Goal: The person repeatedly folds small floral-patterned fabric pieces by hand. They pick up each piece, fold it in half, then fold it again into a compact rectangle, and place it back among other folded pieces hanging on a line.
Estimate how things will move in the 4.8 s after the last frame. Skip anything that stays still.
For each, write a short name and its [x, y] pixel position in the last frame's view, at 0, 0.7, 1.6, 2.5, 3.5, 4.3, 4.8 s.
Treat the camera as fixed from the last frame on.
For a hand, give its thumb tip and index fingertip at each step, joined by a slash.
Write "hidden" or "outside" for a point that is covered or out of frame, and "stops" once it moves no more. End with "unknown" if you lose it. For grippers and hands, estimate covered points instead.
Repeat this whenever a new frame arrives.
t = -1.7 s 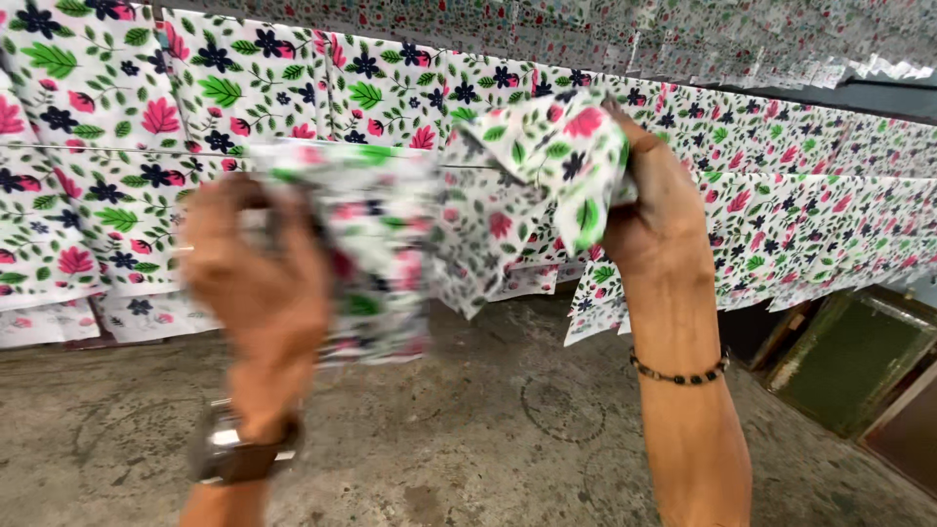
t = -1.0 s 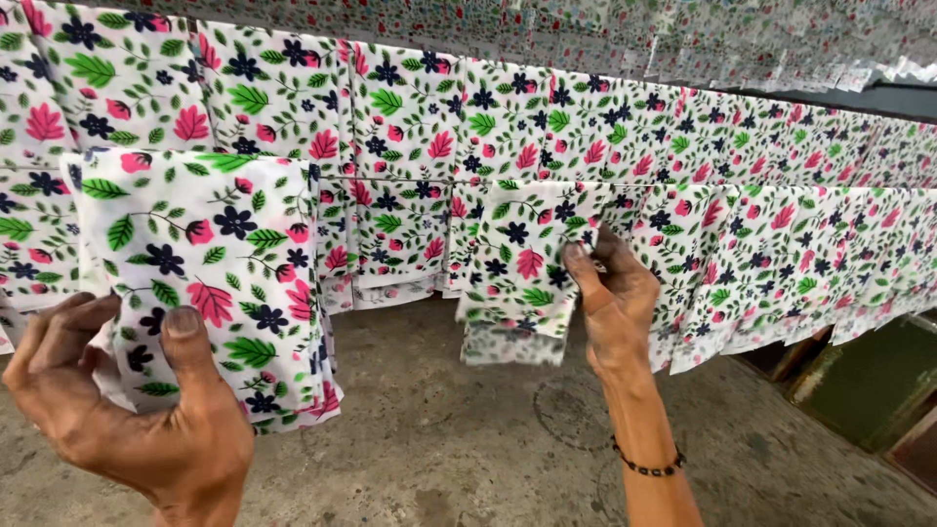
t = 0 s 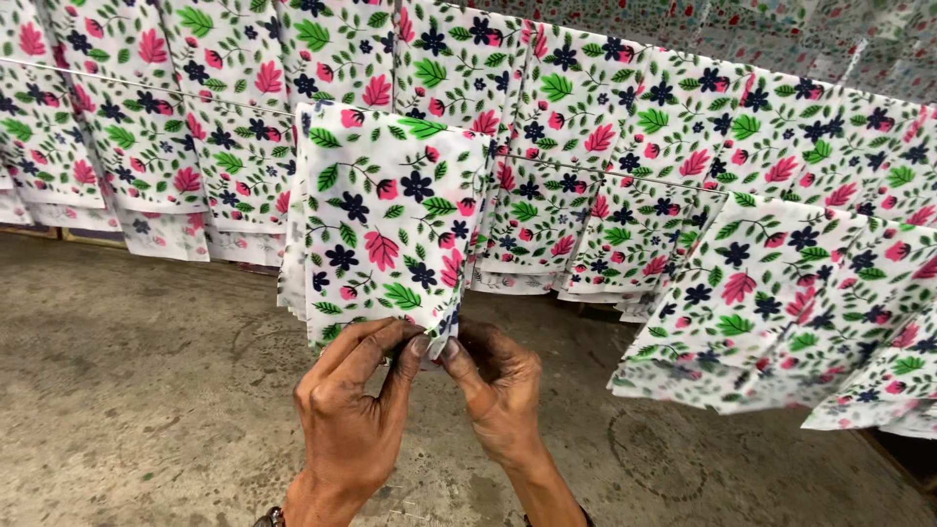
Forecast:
stack of floral fabric pieces: [388, 234] [385, 236] [385, 236] [375, 256] [390, 242] [392, 222] [391, 228]
floral fabric piece: [392, 231] [396, 235] [395, 241] [457, 66] [641, 279] [620, 271] [620, 271]
floral fabric piece: hidden hidden hidden hidden [396, 242] [400, 223] [396, 229]
left hand: [416, 344]/[412, 322] [415, 372]/[417, 346] [398, 383]/[399, 364] [420, 436]/[398, 357] [585, 274]/[560, 261] [443, 357]/[424, 325] [405, 360]/[402, 336]
right hand: [441, 348]/[437, 323] [450, 349]/[442, 327] [432, 371]/[429, 370] [524, 11]/[497, 39] [663, 284]/[664, 284] [446, 355]/[450, 329] [443, 353]/[440, 335]

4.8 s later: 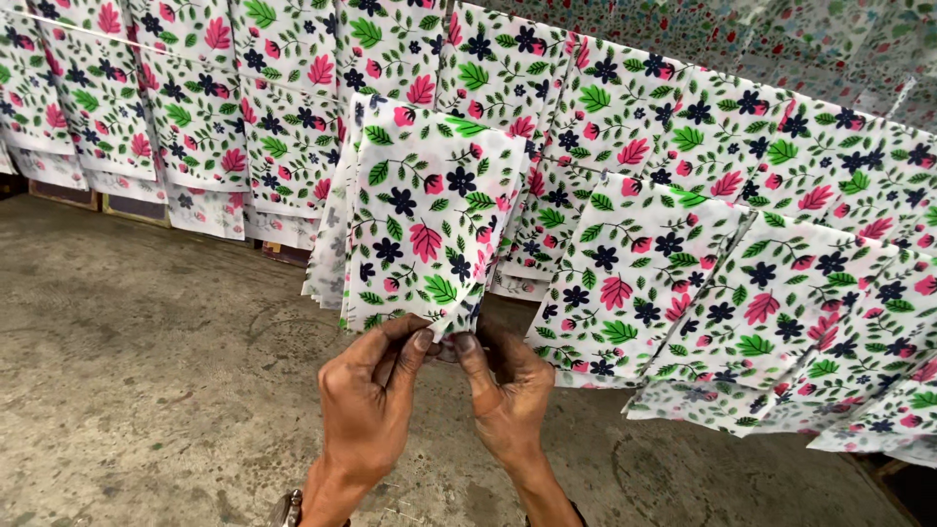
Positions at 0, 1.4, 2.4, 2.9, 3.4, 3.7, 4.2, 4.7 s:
stack of floral fabric pieces: [422, 217] [424, 227] [343, 218] [227, 206] [263, 268] [313, 196] [299, 203] [275, 185]
floral fabric piece: [427, 217] [440, 234] [502, 211] [502, 227] [498, 254] stops
floral fabric piece: hidden hidden hidden [222, 200] [269, 270] [324, 199] [327, 205] [296, 186]
left hand: [423, 343]/[422, 321] [469, 390]/[453, 366] [277, 93]/[278, 88] [182, 128]/[157, 91] [214, 417]/[230, 401] [281, 324]/[270, 288] [225, 338]/[237, 308] [227, 325]/[194, 286]
right hand: [460, 341]/[458, 324] [456, 274]/[465, 310] [556, 169]/[562, 167] [520, 278]/[527, 293] unknown

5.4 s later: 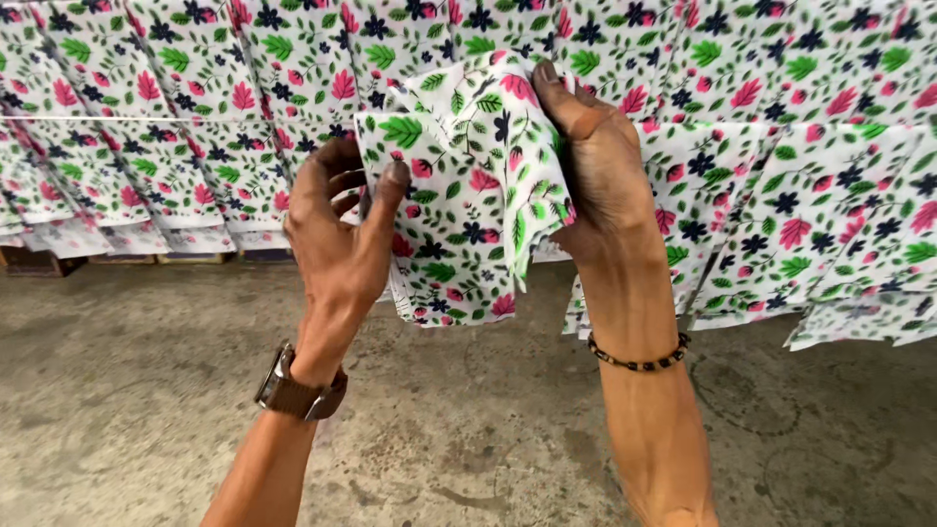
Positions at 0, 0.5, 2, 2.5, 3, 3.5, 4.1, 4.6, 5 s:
stack of floral fabric pieces: [439, 242] [277, 219] [100, 227] [100, 227] [100, 227] [100, 227] [100, 227] [319, 226] [299, 223]
floral fabric piece: [490, 154] [463, 195] [509, 227] [511, 215] [517, 212] [547, 213] [638, 265] stops
floral fabric piece: hidden hidden [306, 219] [333, 224] [326, 221] [427, 226] [598, 217] stops
floral fabric piece: hidden hidden [100, 224] [100, 224] [100, 224] [100, 224] [100, 224] [321, 222] [301, 219]
left hand: [389, 166]/[352, 147] [224, 155]/[214, 167] [252, 181]/[259, 186] [302, 216]/[303, 237] [297, 192]/[290, 223] [406, 179]/[394, 204] [449, 292]/[401, 290] [355, 322]/[344, 297] [341, 340]/[332, 310]
right hand: [525, 81]/[516, 71] [512, 136]/[499, 147] [549, 190]/[541, 209] [531, 217]/[533, 222] [535, 236]/[534, 243] [563, 240]/[573, 293] [547, 373]/[543, 369] [424, 355]/[420, 346] [358, 325]/[358, 310]

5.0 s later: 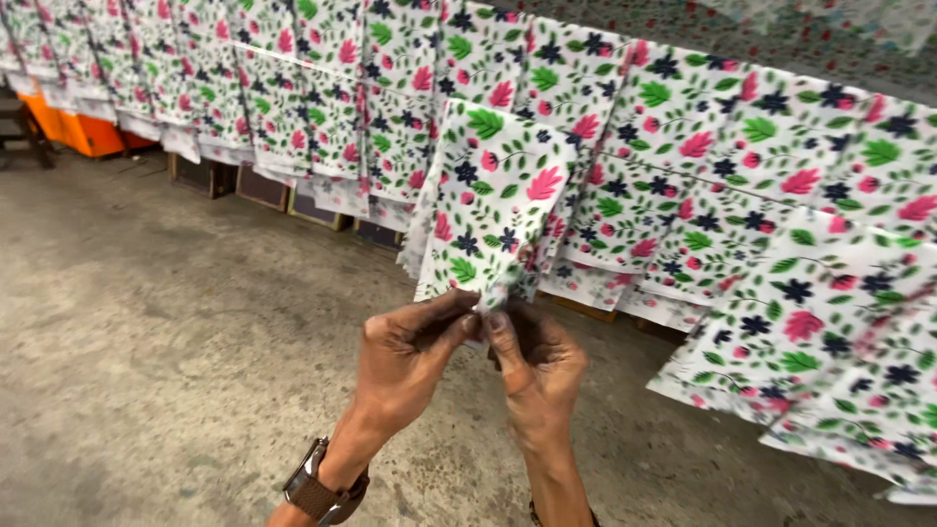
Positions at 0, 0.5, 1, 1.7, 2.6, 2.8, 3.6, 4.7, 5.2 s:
stack of floral fabric pieces: [490, 205] [489, 210] [484, 199] [489, 202] [466, 191] [472, 204] [487, 206] [495, 202] [497, 206]
floral fabric piece: [493, 202] [493, 211] [488, 200] [492, 203] [470, 192] [479, 206] [624, 238] [672, 260] [672, 260]
left hand: [474, 325]/[475, 295] [466, 333]/[471, 311] [475, 321]/[472, 302] [476, 330]/[467, 309] [450, 322]/[445, 305] [509, 398]/[508, 332] [453, 217]/[427, 178] [476, 304]/[461, 272] [504, 306]/[503, 294]
right hand: [492, 318]/[494, 304] [502, 321]/[489, 337] [504, 320]/[496, 348] [508, 331]/[498, 330] [529, 317]/[538, 308] [507, 216]/[540, 261] [676, 189]/[663, 213] [611, 340]/[631, 341] [507, 328]/[505, 317]

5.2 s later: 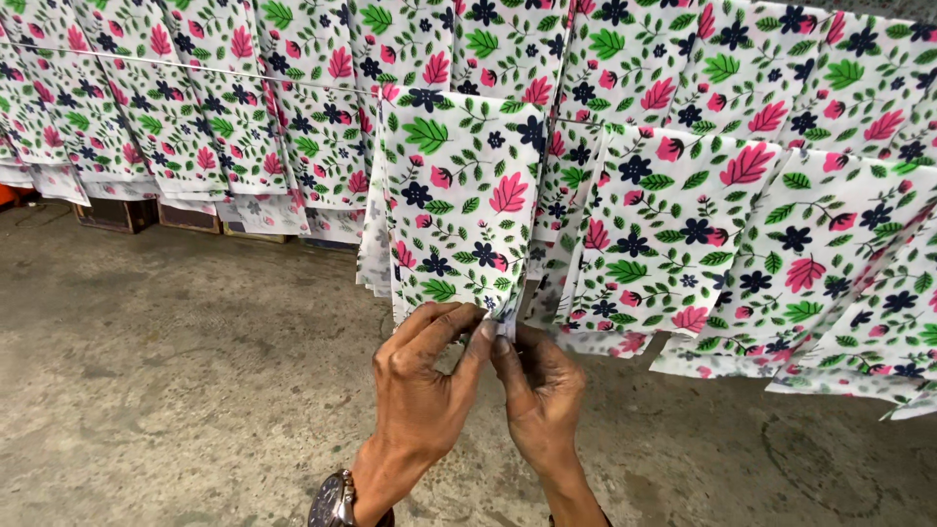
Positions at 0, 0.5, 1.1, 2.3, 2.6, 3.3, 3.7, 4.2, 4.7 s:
stack of floral fabric pieces: [457, 208] [459, 213] [457, 221] [445, 239] [446, 222] [183, 176] stops
floral fabric piece: [461, 205] [463, 210] [462, 218] [529, 148] [542, 89] [510, 179] [490, 124] [480, 226] [498, 209]
left hand: [488, 325]/[484, 309] [468, 347]/[437, 301] [467, 365]/[445, 333] [393, 206]/[364, 175] [398, 169]/[391, 167] [326, 89]/[447, 134] [425, 13]/outside [427, 244]/[364, 169] [430, 274]/[404, 238]
right hand: [495, 344]/[489, 329] [520, 347]/[523, 338] [506, 327]/[492, 318] [596, 100]/[575, 84] [601, 42]/[594, 18] [556, 47]/[569, 46] [576, 70]/[577, 57] [512, 246]/[531, 258] [510, 264]/[522, 281]

